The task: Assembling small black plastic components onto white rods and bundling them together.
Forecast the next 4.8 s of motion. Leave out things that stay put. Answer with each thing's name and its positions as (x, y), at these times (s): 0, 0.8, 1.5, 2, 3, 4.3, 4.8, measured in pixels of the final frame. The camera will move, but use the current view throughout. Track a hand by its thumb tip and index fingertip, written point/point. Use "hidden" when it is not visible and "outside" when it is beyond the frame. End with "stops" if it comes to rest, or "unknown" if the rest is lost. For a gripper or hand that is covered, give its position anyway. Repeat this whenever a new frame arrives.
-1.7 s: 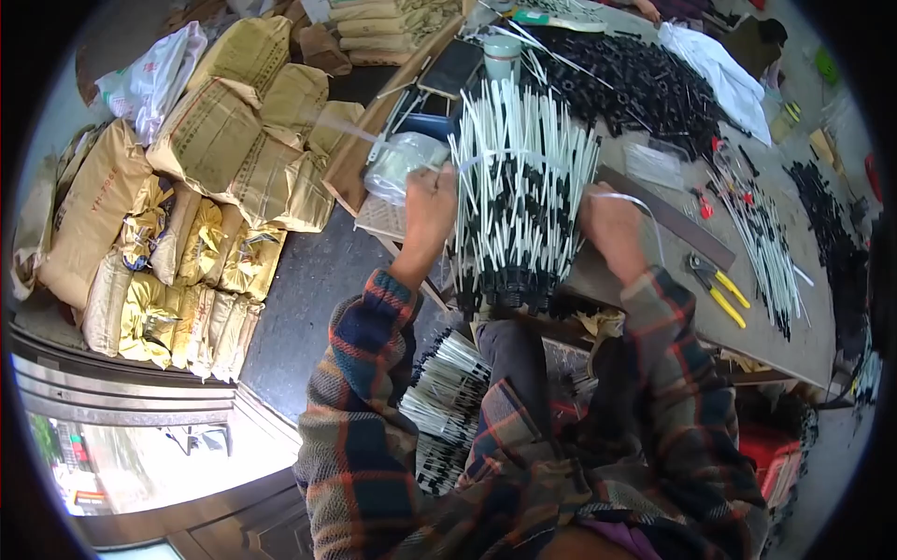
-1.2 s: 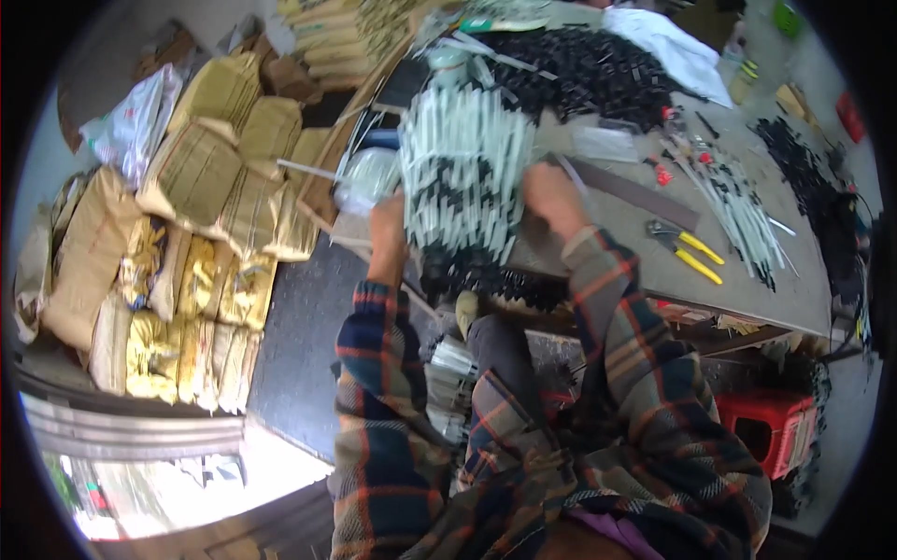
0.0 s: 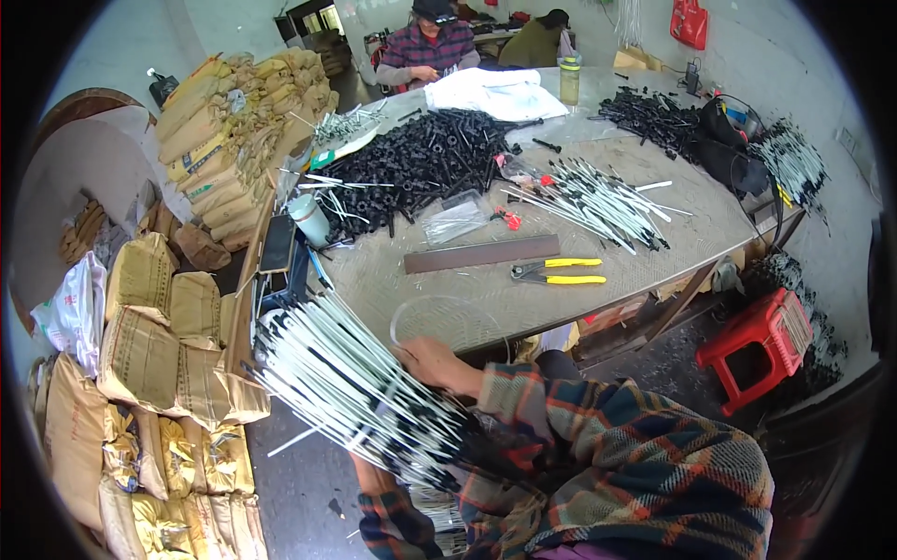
large bundle of white rods with black fittings: (371, 392) (327, 263) (495, 547) (488, 536) (490, 506) (411, 493) (489, 440)
translucent white tying strap: (404, 315) (417, 232) (438, 455) (454, 466) (443, 430) hidden (451, 495)
left hand: (350, 388)/(371, 373) (267, 201)/(300, 192) (431, 491)/(459, 482) (456, 479)/(483, 474) (432, 478)/(454, 477) (386, 475)/(393, 458) (526, 475)/(525, 465)
right hand: (394, 351)/(400, 358) (390, 221)/(372, 233) (461, 471)/(449, 475) (467, 487)/(444, 492) (443, 444)/(440, 455) (468, 447)/(466, 461) (469, 411)/(472, 410)

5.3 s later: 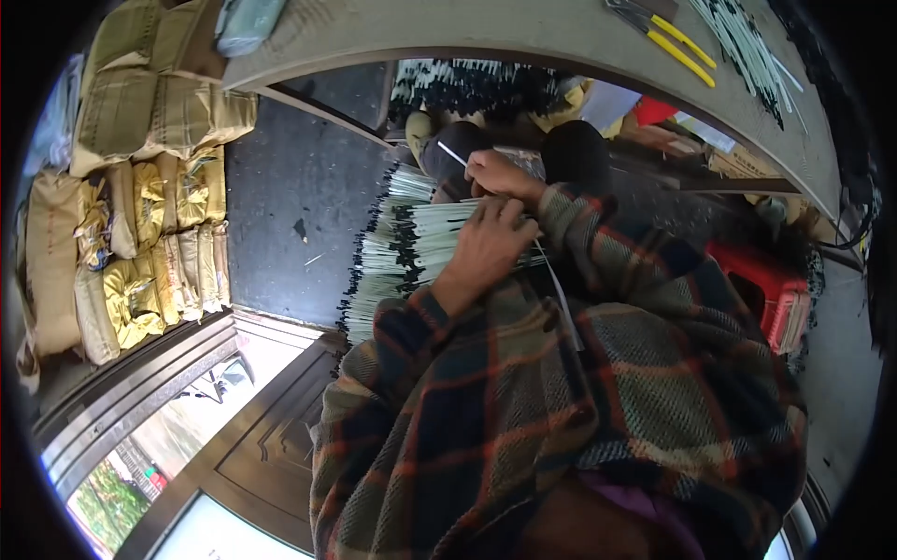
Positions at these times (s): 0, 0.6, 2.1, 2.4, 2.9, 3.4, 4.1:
large bundle of white rods with black fittings: (455, 238) (481, 228) (512, 226) (506, 221) (489, 215) (524, 228) (518, 213)
translucent white tying strap: (530, 235) (520, 219) (501, 181) (480, 167) (499, 161) (520, 155) (522, 183)
left hand: (524, 238)/(526, 228) (507, 212)/(505, 209) (484, 189)/(470, 199) (425, 200)/(442, 187) (474, 147)/(463, 154) (489, 167)/(483, 180) (521, 172)/(520, 195)
right hand: (467, 172)/(467, 181) (503, 144)/(498, 151) (470, 224)/(472, 218) (445, 218)/(452, 219) (466, 191)/(465, 188) (472, 180)/(471, 189) (587, 144)/(571, 146)

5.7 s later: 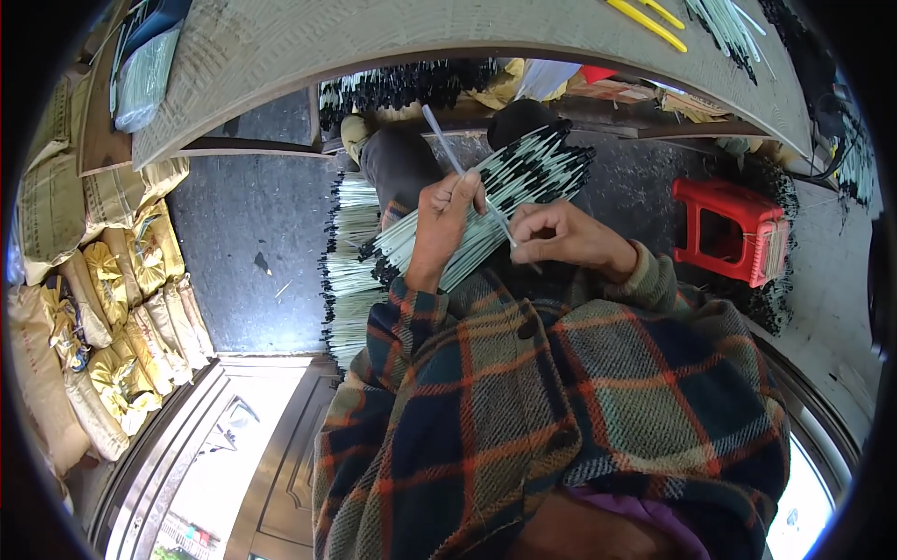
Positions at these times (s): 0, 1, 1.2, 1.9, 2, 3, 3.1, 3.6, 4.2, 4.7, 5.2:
large bundle of white rods with black fittings: (479, 204) (486, 184) (483, 189) (472, 209) (471, 205) (467, 192) (464, 195) (450, 187) (444, 180) (290, 347) (384, 323)
translucent white tying strap: (484, 199) (460, 181) (439, 200) (461, 159) (459, 162) (461, 174) (453, 175) (458, 168) (483, 195) (304, 357) hidden
left hand: (475, 173)/(483, 204) (463, 188)/(458, 175) (462, 193)/(465, 189) (463, 180)/(458, 189) (461, 179)/(459, 188) (462, 164)/(460, 144) (453, 166)/(453, 159) (460, 197)/(453, 202) (479, 245)/(462, 206) (307, 349)/(293, 347) (404, 365)/(390, 362)
right hand: (517, 246)/(522, 248) (477, 247)/(486, 239) (473, 245)/(483, 238) (466, 135)/(479, 122) (479, 144)/(490, 133) (469, 166)/(466, 153) (464, 171)/(463, 157) (466, 146)/(468, 135) (503, 195)/(436, 151) (355, 336)/(286, 315) (415, 242)/(380, 203)

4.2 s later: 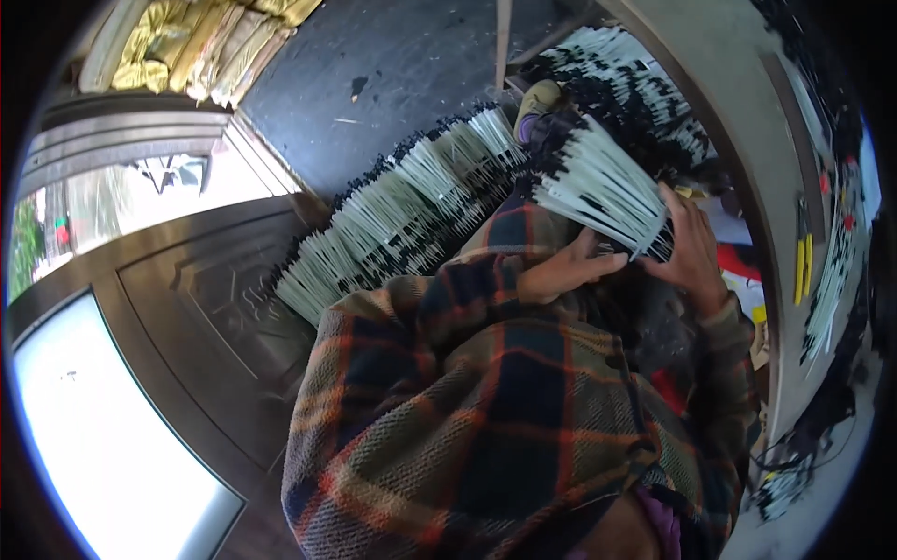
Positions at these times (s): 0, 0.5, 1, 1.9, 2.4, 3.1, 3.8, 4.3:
large bundle of white rods with black fittings: (614, 196) (365, 151) (398, 228) hidden hidden hidden hidden hidden
translucent white tying strap: (649, 235) (377, 170) hidden hidden hidden hidden hidden hidden
small bunch of white rods with black tips: hidden hidden hidden (841, 313) (822, 320) (833, 311) hidden (838, 354)
left hand: (623, 258)/(615, 224) (396, 166)/(374, 153) (374, 273)/(369, 260) (715, 213)/(732, 219) (770, 307)/(782, 320) (773, 338)/(801, 358) (856, 274)/(841, 268) (798, 259)/(796, 242)
right hand: (649, 250)/(665, 182) (459, 205)/(454, 121) (564, 204)/(578, 155) (839, 310)/(835, 313) (831, 316)/(833, 316) (837, 292)/(834, 294) unknown

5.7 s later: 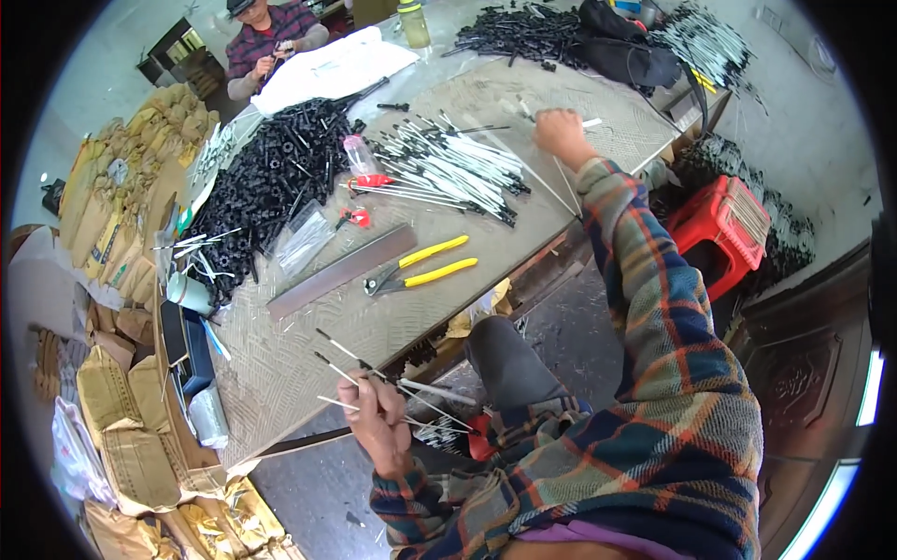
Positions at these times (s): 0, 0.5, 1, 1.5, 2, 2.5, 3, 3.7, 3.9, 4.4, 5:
small bunch of white rods with black tips: (392, 389) (428, 328) (401, 358) (427, 397) (390, 384) (433, 310) (344, 314) (338, 470) (370, 482) (361, 411) (328, 455)
hinged white rod with black joints: hidden hidden hidden hidden (460, 60) (390, 157) (445, 192) (570, 283) (518, 256) (376, 388) (314, 444)
hinged white rod with black joints: hidden hidden hidden hidden hidden hidden (327, 275) (327, 275) (327, 275) (327, 275) (308, 268)
left hand: (366, 378)/(372, 369) (434, 316)/(427, 307) (377, 333)/(382, 326) (412, 343)/(415, 335) (348, 353)/(366, 344) (366, 286)/(385, 277) (281, 326)/(281, 304) (292, 473)/(309, 444) (333, 480)/(343, 455) (339, 396)/(347, 367) (284, 457)/(275, 442)
right hand: (543, 128)/(546, 128) (464, 328)/(470, 325) (436, 369)/(427, 351) (449, 150)/(458, 143) (491, 74)/(509, 69) (360, 121)/(371, 113) (540, 96)/(550, 89) (726, 207)/(694, 203) (664, 169)/(646, 165) (406, 397)/(401, 385) (337, 251)/(337, 235)

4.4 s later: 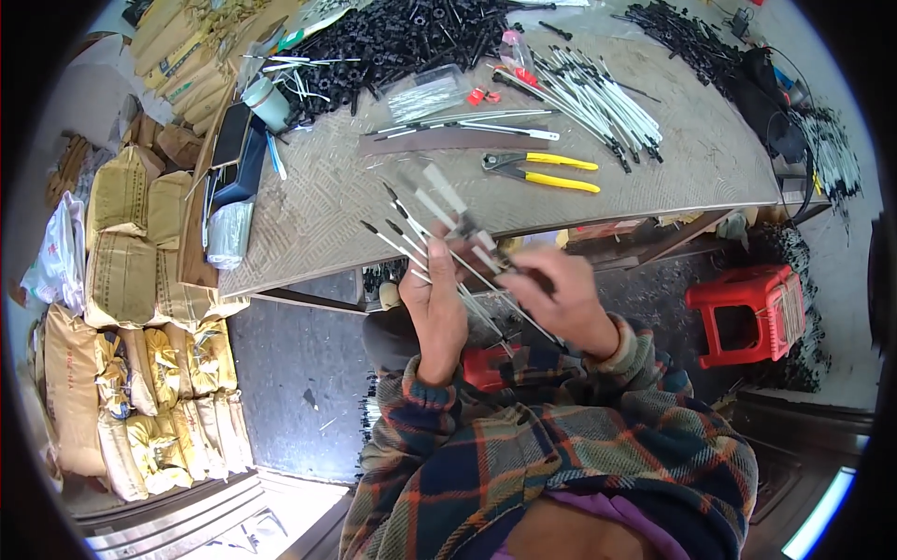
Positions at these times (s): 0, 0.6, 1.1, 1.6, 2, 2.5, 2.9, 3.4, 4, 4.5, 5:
small bunch of white rods with black tips: (442, 273) (374, 309) (473, 272) (454, 286) (462, 278) (513, 234) (483, 260) (509, 274) (576, 250) (531, 227) (499, 263)
hinged white rod with black joints: (484, 252) (363, 291) hidden hidden hidden hidden hidden hidden hidden hidden hidden
hinged white rod with black joints: (462, 127) (446, 111) (562, 206) hidden hidden hidden hidden hidden hidden hidden hidden
hinged white rod with black joints: hidden hidden hidden (591, 86) (634, 42) (544, 207) (472, 231) hidden hidden hidden hidden
hinged white rod with black joints: hidden hidden hidden hidden hidden hidden (610, 89) (663, 37) (745, 323) (567, 225) hidden
hinged white rod with black joints: hidden hidden hidden hidden hidden hidden hidden hidden hidden (640, 102) (632, 68)
left hand: (431, 245)/(447, 221) (321, 292)/(316, 271) (450, 239)/(472, 225) (444, 240)/(453, 245) (440, 245)/(455, 235) (505, 209)/(513, 195) (435, 243)/(432, 213) (513, 249)/(537, 250) (573, 194)/(583, 195) (525, 192)/(527, 178) (491, 236)/(519, 246)
right hand: (508, 275)/(516, 259) (477, 113)/(484, 99) (588, 246)/(592, 239) (583, 86)/(588, 85) (646, 75)/(649, 73) (568, 248)/(580, 236) (611, 86)/(618, 80) (675, 72)/(680, 66) (799, 367)/(815, 355) (611, 201)/(606, 198) (643, 93)/(650, 95)

